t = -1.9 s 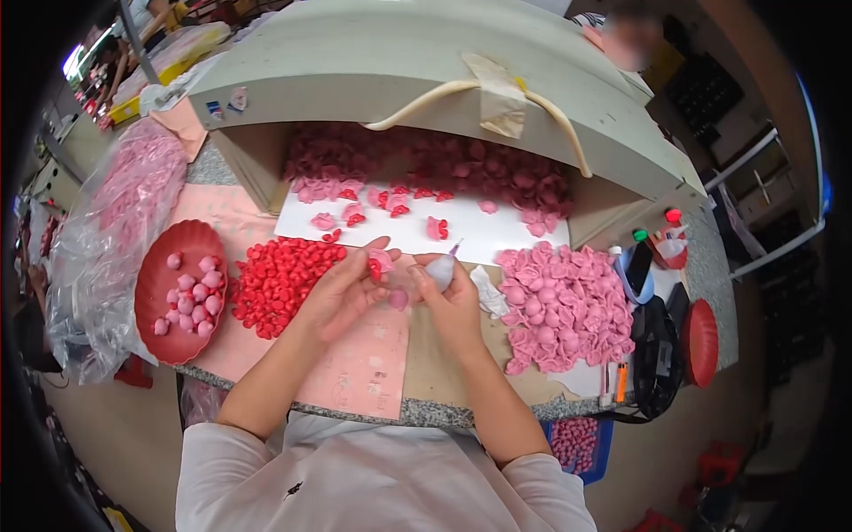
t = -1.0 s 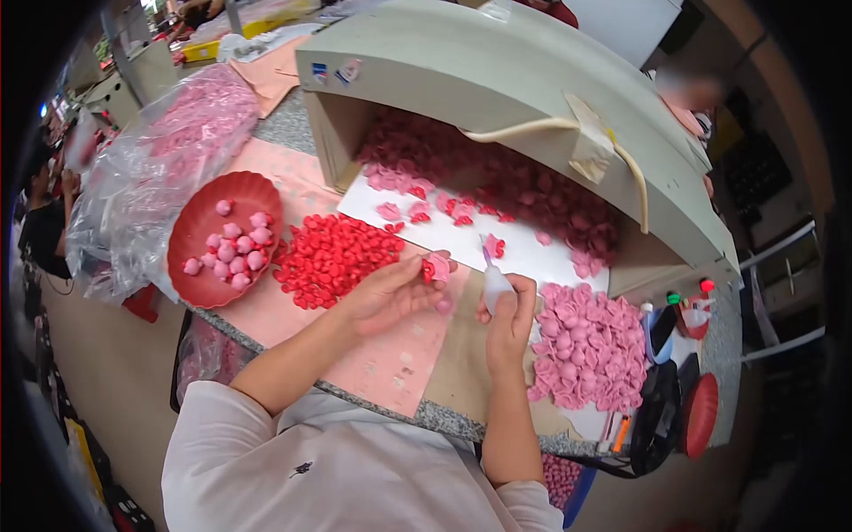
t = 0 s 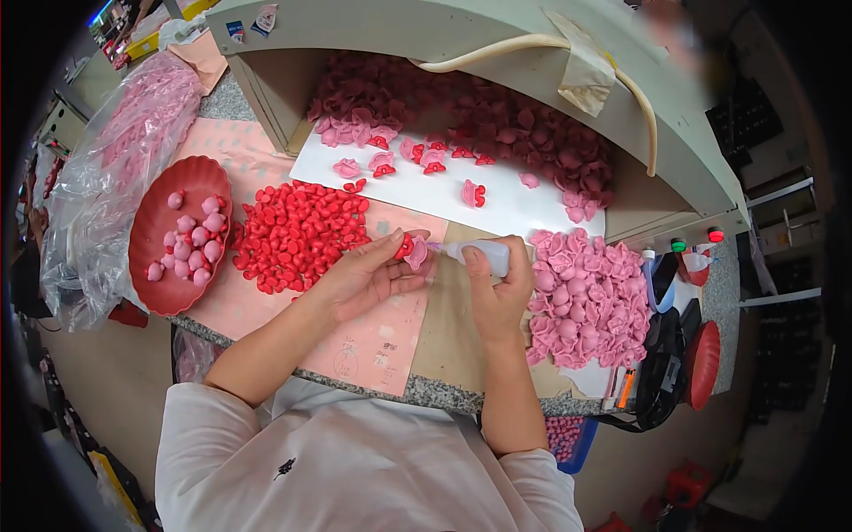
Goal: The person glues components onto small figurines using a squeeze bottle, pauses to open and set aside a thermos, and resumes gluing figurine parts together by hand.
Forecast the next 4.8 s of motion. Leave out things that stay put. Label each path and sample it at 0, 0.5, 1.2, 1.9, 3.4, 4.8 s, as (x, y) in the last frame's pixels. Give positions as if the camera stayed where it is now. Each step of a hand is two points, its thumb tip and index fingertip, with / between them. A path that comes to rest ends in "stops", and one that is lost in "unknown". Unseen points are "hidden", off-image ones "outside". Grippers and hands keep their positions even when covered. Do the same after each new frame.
pink figurine body with red feet: (414, 250) (414, 252) (413, 253) (412, 252) (412, 250) (410, 233)
left hand: (397, 232)/(423, 236) (398, 233)/(425, 239) (400, 232)/(425, 243) (398, 232)/(423, 245) (397, 232)/(422, 242) (388, 225)/(409, 214)

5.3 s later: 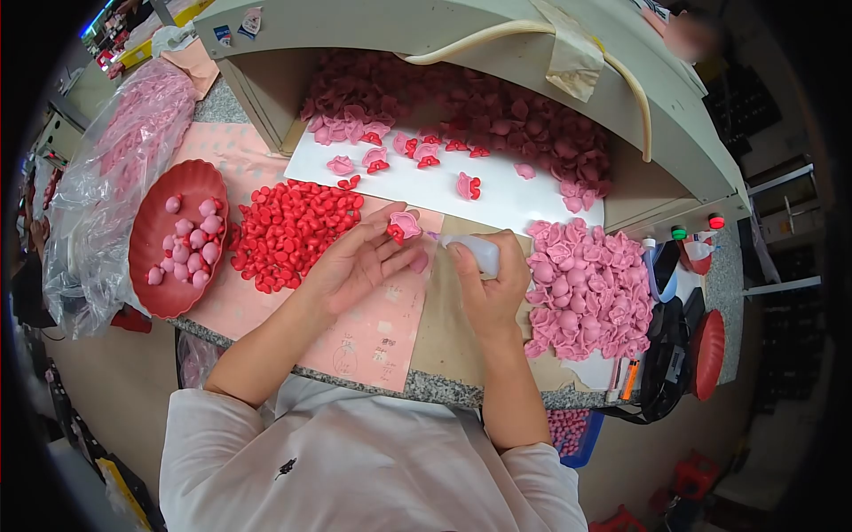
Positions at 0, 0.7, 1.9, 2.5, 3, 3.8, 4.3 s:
right hand: (454, 246)/(472, 247) (454, 246)/(471, 246) (471, 239)/(483, 241) (459, 244)/(474, 242) (457, 242)/(474, 242) (450, 249)/(465, 247) (445, 251)/(462, 248)

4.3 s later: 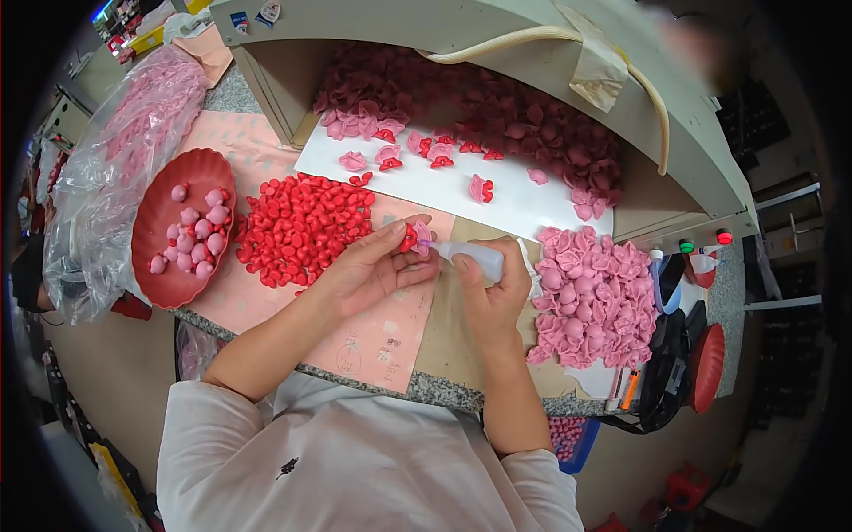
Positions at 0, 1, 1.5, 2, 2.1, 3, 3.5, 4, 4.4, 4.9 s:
small glue squeeze bottle with purple tip: (477, 259) (560, 283) (500, 309) (483, 307) (484, 309) (490, 282) (467, 288) (479, 281) (478, 285) (470, 286)
pink figurine body with red feet: (417, 237) (406, 226) (408, 228) (405, 229) (409, 233) (418, 240) (426, 254) (434, 267) stops
pink figurine half shell: hidden hidden (464, 296) (461, 296) (461, 295) (451, 256) (433, 258) (441, 270) stops
left hand: (397, 222)/(424, 221) (382, 214)/(413, 209) (383, 217)/(411, 215) (383, 216)/(405, 218) (387, 219)/(407, 222) (401, 228)/(420, 235) (409, 241)/(433, 242) (421, 257)/(437, 250) (423, 265)/(433, 265) (420, 265)/(430, 264)
right hand: (458, 254)/(475, 252) (549, 290)/(564, 275) (478, 310)/(485, 284) (464, 309)/(466, 285) (463, 309)/(467, 285) (449, 273)/(455, 247) (432, 275)/(438, 244) (443, 276)/(446, 245) (443, 282)/(439, 262) (437, 282)/(429, 263)

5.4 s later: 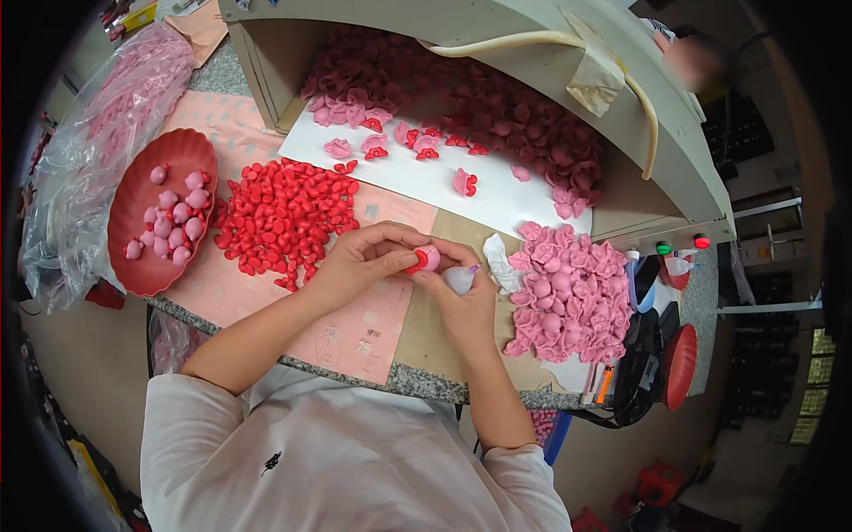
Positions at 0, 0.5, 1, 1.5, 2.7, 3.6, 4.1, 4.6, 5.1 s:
left hand: (411, 258)/(423, 241) (403, 247)/(420, 233) (409, 251)/(422, 239) (408, 257)/(420, 243) (417, 281)/(429, 247) (408, 257)/(424, 243) (406, 265)/(418, 253) stops
right hand: (421, 272)/(432, 242) (428, 271)/(433, 242) (425, 272)/(436, 241) (431, 267)/(434, 242) (437, 264)/(424, 248) (438, 259)/(428, 241) (433, 274)/(423, 251) stops

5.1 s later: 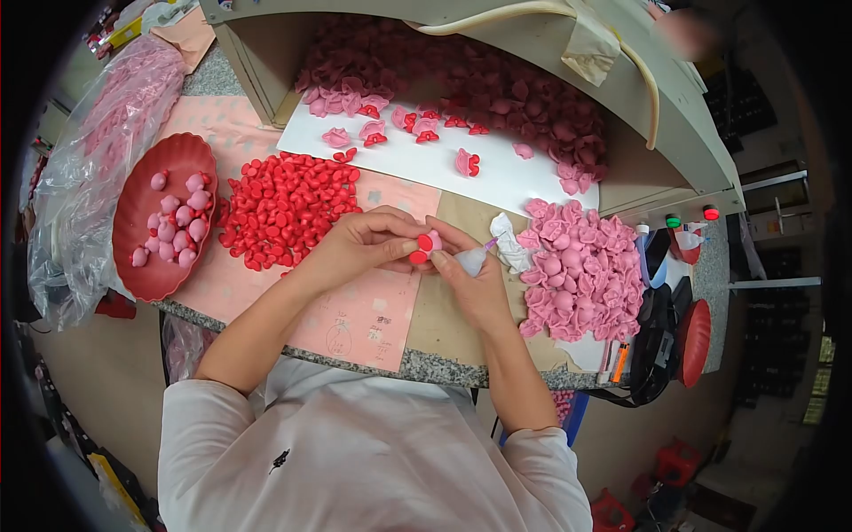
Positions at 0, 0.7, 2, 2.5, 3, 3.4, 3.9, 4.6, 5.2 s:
left hand: (407, 248)/(423, 234) (420, 272)/(438, 225) (423, 268)/(430, 237) (421, 266)/(430, 236) (418, 272)/(426, 240) (419, 269)/(424, 242) (419, 269)/(427, 236) (416, 260)/(415, 225) (419, 258)/(419, 236)
right hand: (435, 254)/(429, 222) (431, 259)/(442, 233) (437, 261)/(438, 246) (432, 254)/(434, 245) (434, 257)/(437, 245) (435, 255)/(437, 244) (430, 258)/(431, 249) (437, 256)/(440, 231) (448, 262)/(451, 234)

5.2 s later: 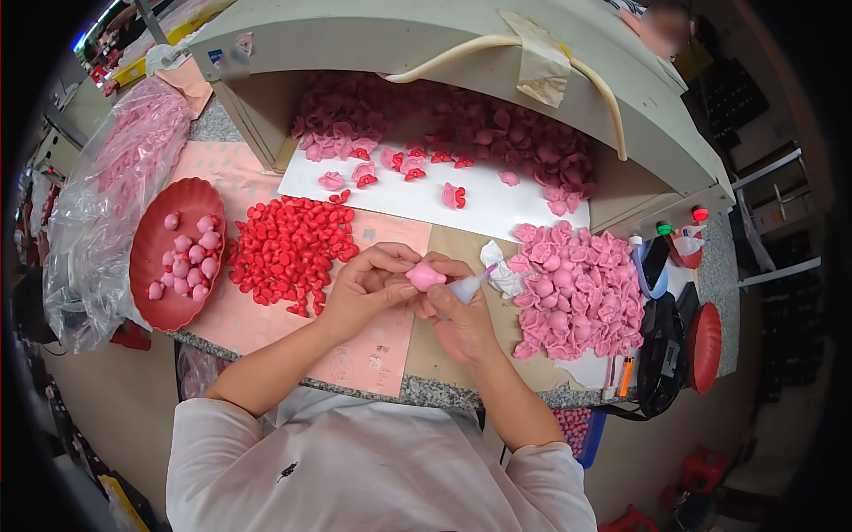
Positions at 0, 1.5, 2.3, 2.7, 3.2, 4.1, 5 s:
small glue squeeze bottle with purple tip: (465, 289) (414, 310) (443, 293) (435, 292) (435, 291) (437, 289) (458, 265)
pink figurine body with red feet: (422, 275) (393, 271) (423, 252) (417, 250) (418, 250) (422, 249) (411, 237)
pink figurine half shell: (426, 277) (398, 269) (427, 249) (420, 248) (421, 248) (425, 247) (415, 237)
left hand: (407, 288)/(404, 268) (380, 271)/(399, 254) (403, 253)/(422, 244) (394, 250)/(411, 242) (392, 246)/(412, 240) (395, 249)/(410, 240) (409, 254)/(409, 223)
right hand: (432, 290)/(434, 265) (408, 274)/(387, 265) (444, 256)/(442, 228) (434, 253)/(434, 231) (438, 256)/(435, 236) (440, 256)/(435, 236) (423, 251)/(427, 227)

